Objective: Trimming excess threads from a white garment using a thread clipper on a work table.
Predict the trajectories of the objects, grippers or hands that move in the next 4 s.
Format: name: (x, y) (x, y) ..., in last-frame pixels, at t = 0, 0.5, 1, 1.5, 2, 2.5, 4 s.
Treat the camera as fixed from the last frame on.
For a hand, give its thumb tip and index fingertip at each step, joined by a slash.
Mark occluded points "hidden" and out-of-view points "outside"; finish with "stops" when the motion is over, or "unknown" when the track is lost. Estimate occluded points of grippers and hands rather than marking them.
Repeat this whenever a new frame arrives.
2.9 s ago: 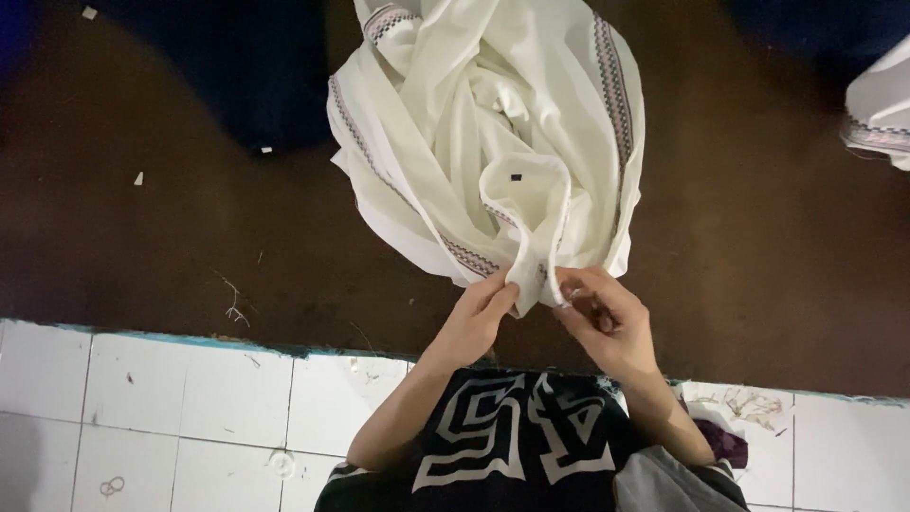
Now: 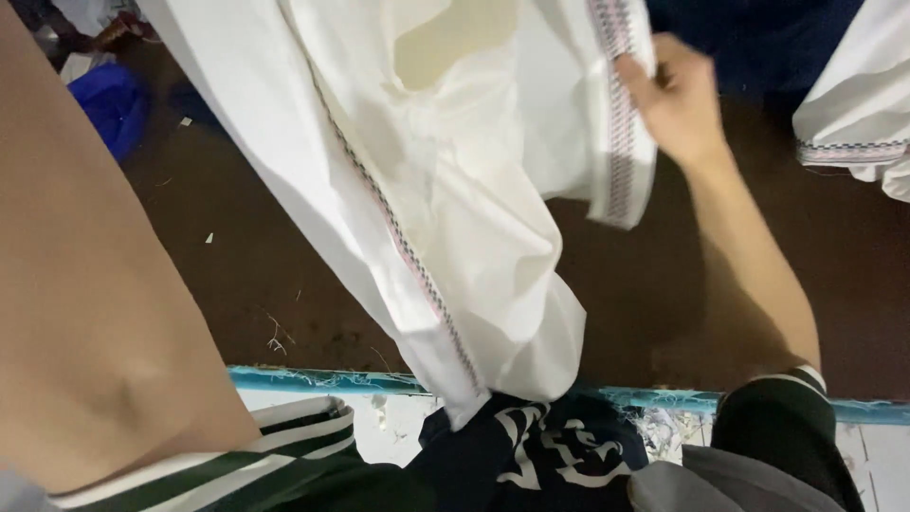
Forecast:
white garment with patterned trim: (434, 185) (393, 171) (463, 214) (474, 221) (475, 217) (474, 214) (473, 208)
yellow thread clipper: hidden (743, 239) (743, 239) (717, 221) (713, 242) (584, 297) (581, 292)
right hand: (623, 62)/(624, 64) (427, 125)/(453, 139) (607, 279)/(607, 296) (711, 230)/(721, 211) (710, 254)/(726, 241) (556, 295)/(561, 291) (574, 311)/(585, 301)

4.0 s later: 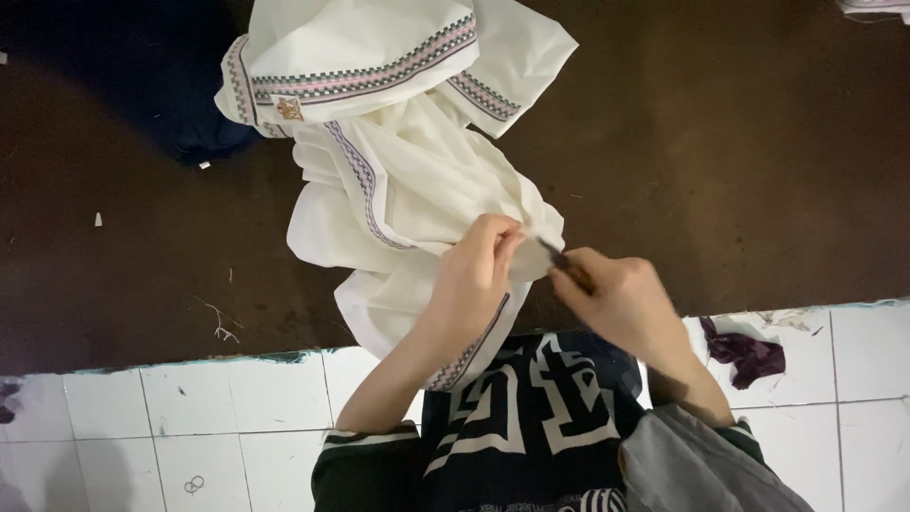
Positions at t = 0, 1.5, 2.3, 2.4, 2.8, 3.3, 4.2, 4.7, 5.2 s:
yellow thread clipper: (564, 263) (604, 285) (574, 263) (579, 263) (581, 268) (545, 283) (525, 263) (535, 264) (587, 224)
left hand: (521, 239)/(517, 244) (520, 255)/(547, 251) (485, 238)/(506, 234) (489, 244)/(505, 241) (479, 236)/(479, 238) (468, 243)/(469, 245) (485, 269)/(486, 272) (487, 277)/(489, 279) (273, 403)/(260, 388)
right hand: (558, 282)/(569, 266) (573, 279)/(568, 284) (551, 246)/(557, 244) (562, 248)/(565, 245) (564, 252)/(564, 250) (531, 293)/(535, 266) (529, 271)/(534, 256) (529, 272)/(539, 258) (559, 231)/(567, 199)

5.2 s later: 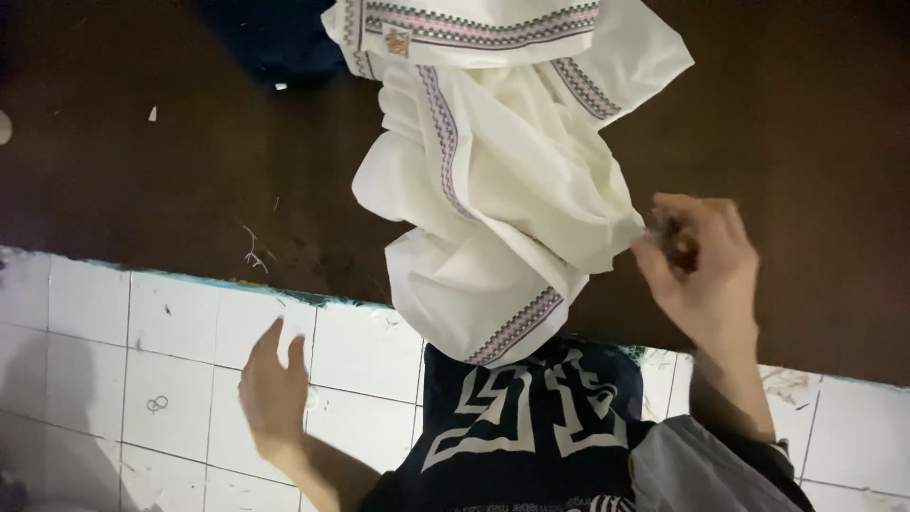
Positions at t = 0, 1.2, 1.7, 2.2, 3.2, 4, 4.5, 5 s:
white garment with patterned trim: (498, 164) (581, 181) (618, 173) (619, 166) (616, 163) (611, 171) (601, 168) (613, 172)
yellow thread clipper: (671, 239) hidden hidden (609, 322) (599, 318) (667, 296) (737, 305) (652, 304)
white thread scrap: hidden (430, 221) hidden hidden hidden (346, 261) stops
left hand: (297, 338)/(285, 321) (408, 200)/(414, 201) (640, 216)/(576, 251) (520, 171)/(526, 179) (501, 180)/(492, 180) (598, 260)/(597, 236) (613, 281)/(594, 310) (568, 260)/(560, 272)
right hand: (641, 239)/(659, 209) (853, 150)/(864, 142) (752, 267)/(766, 243) (584, 323)/(591, 285) (581, 325)/(585, 284) (636, 288)/(640, 260) (706, 287)/(706, 259) (628, 299)/(628, 268)

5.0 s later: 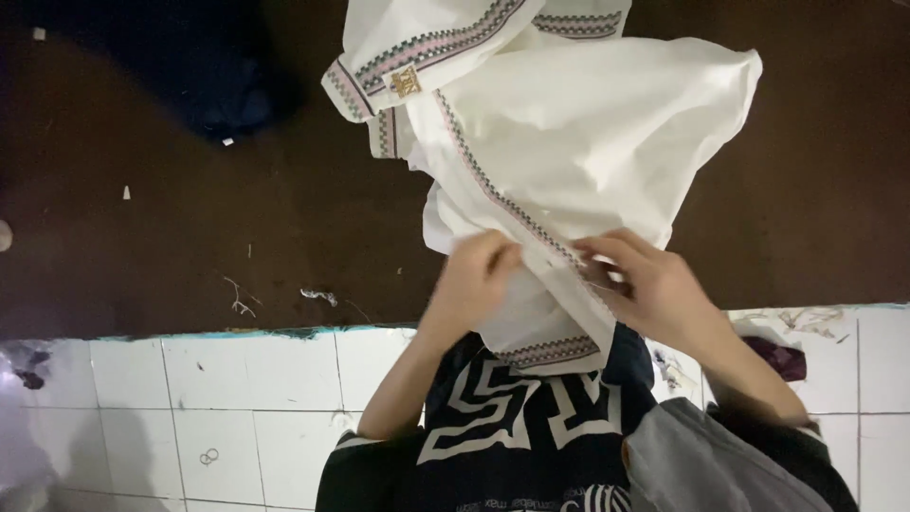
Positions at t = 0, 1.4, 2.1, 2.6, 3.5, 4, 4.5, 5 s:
yellow thread clipper: (609, 274) (549, 256) (549, 245) (530, 251) (570, 252) (562, 252) stops
left hand: (521, 248)/(518, 261) (478, 236)/(486, 238) (486, 242)/(493, 248) (482, 244)/(491, 251) (517, 244)/(517, 262) (504, 239)/(509, 224) (513, 242)/(505, 206) (499, 241)/(511, 215)
right hand: (586, 275)/(578, 244) (526, 249)/(517, 227) (528, 256)/(536, 230) (515, 259)/(520, 245) (544, 259)/(546, 236) (539, 252)/(542, 242) (537, 253)/(539, 239) (531, 255)/(536, 241)

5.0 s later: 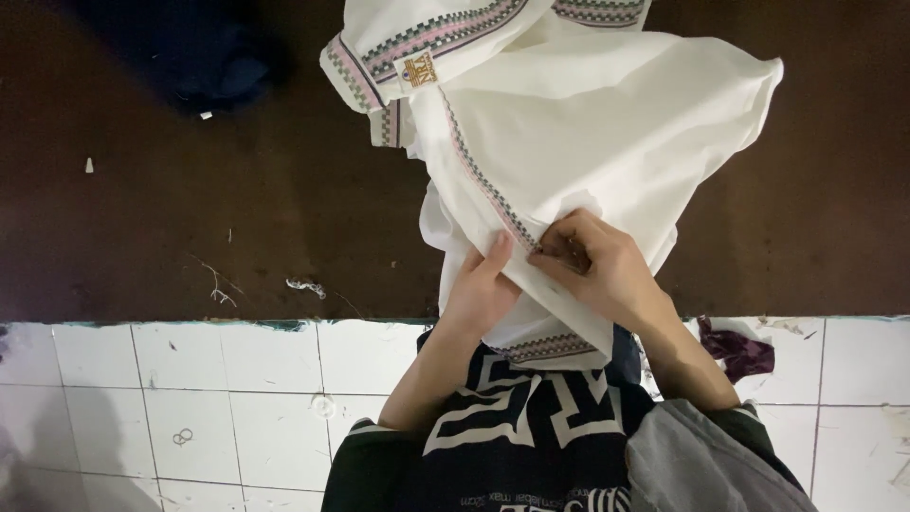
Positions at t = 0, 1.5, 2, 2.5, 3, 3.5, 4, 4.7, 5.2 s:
yellow thread clipper: (572, 253) (609, 270) (576, 265) (582, 294) (572, 272) (599, 308) (595, 294) (554, 298) (721, 322)
left hand: (505, 240)/(516, 212) (519, 210)/(506, 209) (530, 237)/(515, 206) (510, 214)/(497, 200) (519, 219)/(496, 207) (507, 201)/(487, 200) (522, 269)/(525, 253) (536, 255)/(516, 239) (498, 218)/(480, 192)
right hand: (538, 256)/(545, 242) (578, 261)/(584, 268) (549, 269)/(555, 256) (554, 280)/(562, 280) (541, 275)/(552, 266) (563, 299)/(565, 297) (562, 294)/(565, 288) (558, 293)/(544, 276) (680, 310)/(682, 304)

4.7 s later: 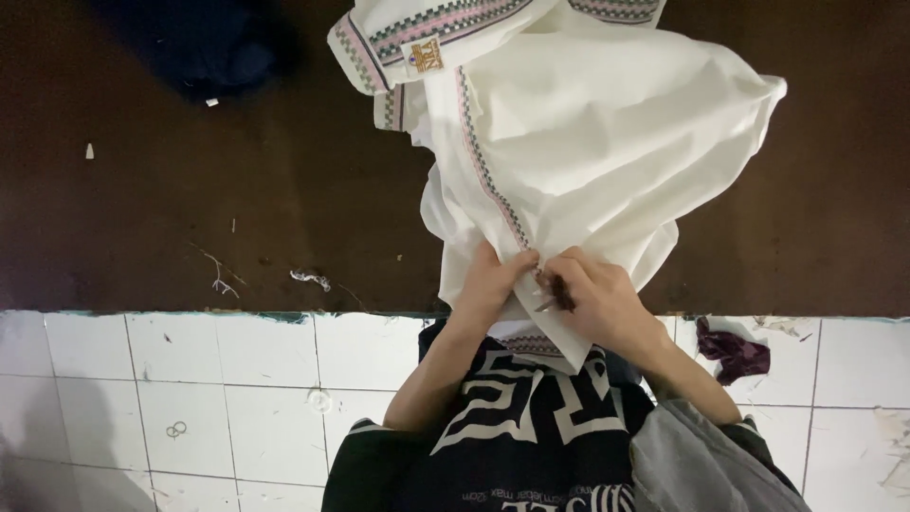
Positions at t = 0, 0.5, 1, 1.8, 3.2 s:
white garment with patterned trim: (557, 148) (544, 140) (530, 132) (529, 131) (546, 150)
yellow thread clipper: (557, 292) (726, 316) (747, 363) (626, 200) (824, 249)
white thread scrap: (310, 279) (310, 279) (310, 279) (310, 279) (280, 289)
left hand: (541, 247)/(520, 232) (505, 208)/(485, 183) (489, 163)/(485, 146) (495, 162)/(471, 161) (356, 295)/(305, 274)
right hand: (561, 287)/(548, 268) (685, 304)/(687, 298) (744, 367)/(742, 351) (611, 202)/(627, 183) (804, 235)/(800, 217)

